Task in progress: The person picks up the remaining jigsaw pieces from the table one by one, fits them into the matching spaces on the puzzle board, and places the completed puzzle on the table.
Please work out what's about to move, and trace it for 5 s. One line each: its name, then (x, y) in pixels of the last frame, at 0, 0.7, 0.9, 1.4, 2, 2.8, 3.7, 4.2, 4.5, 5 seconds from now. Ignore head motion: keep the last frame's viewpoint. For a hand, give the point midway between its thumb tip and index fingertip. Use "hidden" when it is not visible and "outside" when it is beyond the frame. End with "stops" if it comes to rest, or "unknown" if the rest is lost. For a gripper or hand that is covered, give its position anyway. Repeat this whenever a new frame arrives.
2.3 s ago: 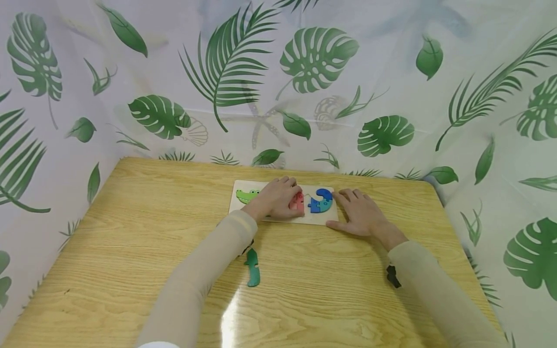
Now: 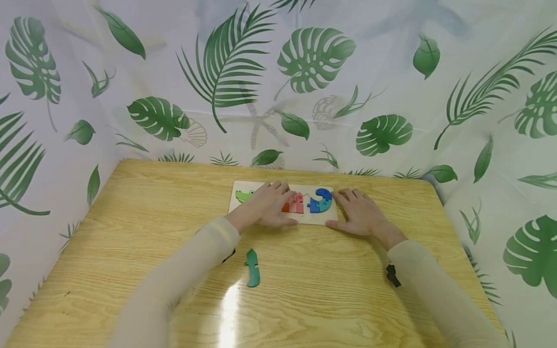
dark green jigsaw piece: (253, 268) (253, 268) (253, 268) (253, 268) (253, 268) (253, 268) (253, 268) (254, 267) (257, 264) (264, 257)
left hand: (304, 204) (302, 215) (298, 218) (287, 224) (277, 241) (268, 258) (266, 259) (267, 258) (269, 256) (275, 249)

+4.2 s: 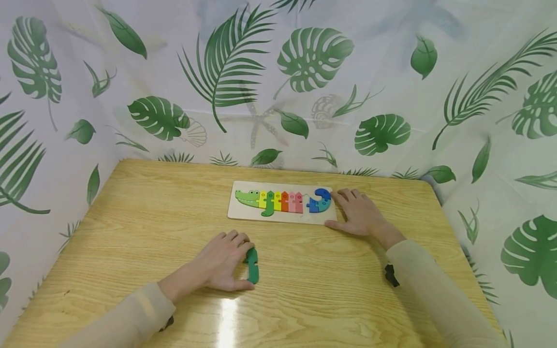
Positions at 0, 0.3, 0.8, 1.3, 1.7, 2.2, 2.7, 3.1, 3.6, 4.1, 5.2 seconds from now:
dark green jigsaw piece: (253, 266) (256, 264) (263, 256) (271, 248) (275, 241) (283, 231) (291, 223) (295, 218) (299, 213) (303, 210) (306, 205)
left hand: (266, 257) (268, 255) (275, 248) (281, 240) (286, 233) (293, 225) (300, 217) (303, 213) (308, 209) (311, 207) (314, 203)

